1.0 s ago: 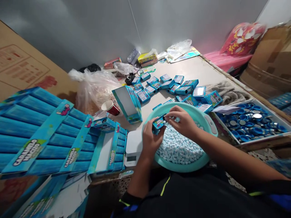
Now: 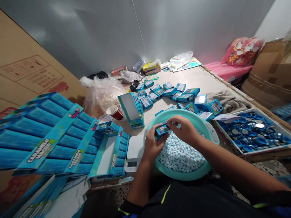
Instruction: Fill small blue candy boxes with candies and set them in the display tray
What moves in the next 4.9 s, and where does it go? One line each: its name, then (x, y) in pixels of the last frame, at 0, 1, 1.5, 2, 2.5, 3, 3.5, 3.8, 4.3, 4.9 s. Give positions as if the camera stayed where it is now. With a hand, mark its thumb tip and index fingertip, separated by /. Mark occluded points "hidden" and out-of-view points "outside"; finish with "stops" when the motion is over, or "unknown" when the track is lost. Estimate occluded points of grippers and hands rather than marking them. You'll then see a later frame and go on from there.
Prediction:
small blue candy box: (162, 129) (159, 128) (156, 128) (159, 128) (162, 129) (171, 135) (169, 134) (170, 134) (165, 131) (164, 131)
handful of pale blue candies: hidden hidden hidden (172, 150) (169, 139) (176, 123) (176, 126) (175, 126) (170, 126) hidden
left hand: (167, 135)/(162, 125) (165, 132)/(158, 124) (161, 130)/(154, 124) (164, 131)/(157, 125) (164, 134)/(161, 126) (173, 142)/(170, 131) (173, 140)/(170, 129) (174, 140)/(170, 129) (169, 135)/(163, 126) (169, 136)/(163, 126)
right hand: (170, 124)/(167, 125) (173, 123)/(168, 114) (173, 158)/(170, 149) (174, 154)/(175, 154) (166, 143)/(166, 143) (172, 116)/(174, 119) (174, 118)/(174, 122) (174, 117)/(174, 124) (171, 122)/(170, 122) (169, 121)/(170, 130)

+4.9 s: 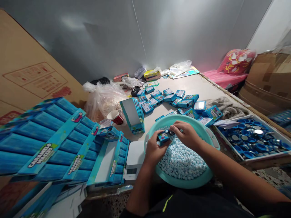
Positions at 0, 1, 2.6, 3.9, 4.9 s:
small blue candy box: (165, 136) (134, 144) (137, 153) stops
left hand: (170, 141)/(164, 131) (137, 145)/(128, 149) unknown
right hand: (170, 126)/(171, 135) (175, 152)/(174, 148) (180, 168)/(177, 165) (132, 144)/(131, 146) (145, 141)/(145, 140)

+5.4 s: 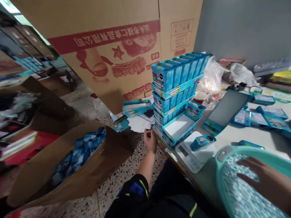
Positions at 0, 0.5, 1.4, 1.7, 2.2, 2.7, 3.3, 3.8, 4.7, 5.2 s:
right hand: (235, 171)/(231, 168) (242, 179)/(240, 183) (244, 165)/(239, 167) (225, 137)/(223, 137) (239, 154)/(234, 153) (240, 167)/(231, 163) (243, 175)/(234, 173) (242, 174)/(239, 177) (227, 138)/(225, 141) (244, 156)/(234, 145)

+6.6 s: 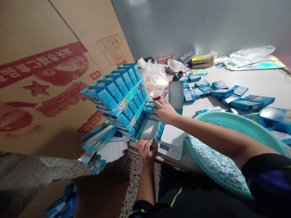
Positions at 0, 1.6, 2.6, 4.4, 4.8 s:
small blue candy box: (218, 111) (214, 119) (212, 115) hidden (207, 116)
small blue candy box: hidden (196, 70) (184, 82) (196, 103) (196, 103)
left hand: (153, 140)/(152, 140) (214, 87)/(213, 84) (196, 80)/(189, 79) unknown
right hand: (151, 116)/(153, 113) (224, 116)/(223, 114) (219, 112)/(217, 112) (216, 148)/(216, 134) (207, 164)/(202, 137)

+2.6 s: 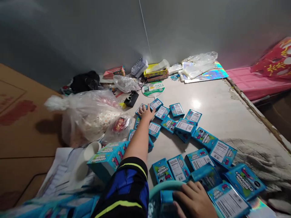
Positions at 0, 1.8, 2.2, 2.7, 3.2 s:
small blue candy box: (169, 201) hidden (164, 214) outside outside
small blue candy box: (142, 111) (153, 162) stops
right hand: (176, 200)/(174, 198) outside/(180, 216) outside outside outside

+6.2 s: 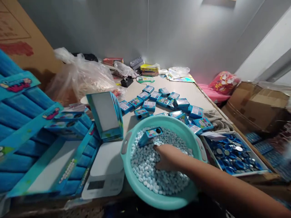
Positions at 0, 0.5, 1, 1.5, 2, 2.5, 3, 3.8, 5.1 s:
small blue candy box: (151, 136) (151, 136) (151, 135) (152, 137) (153, 136) (159, 140) (156, 140) (154, 140) (158, 139)
handful of pale blue candies: hidden hidden hidden (159, 172) (168, 126) (166, 126) (166, 129) (166, 131) (167, 134)
right hand: (158, 169)/(155, 154) (157, 180)/(157, 159) (166, 199)/(156, 160) (163, 185)/(155, 172) (160, 132)/(160, 129) (161, 120)/(167, 121) (163, 122)/(170, 125) (169, 118)/(170, 129) (166, 120)/(167, 130)

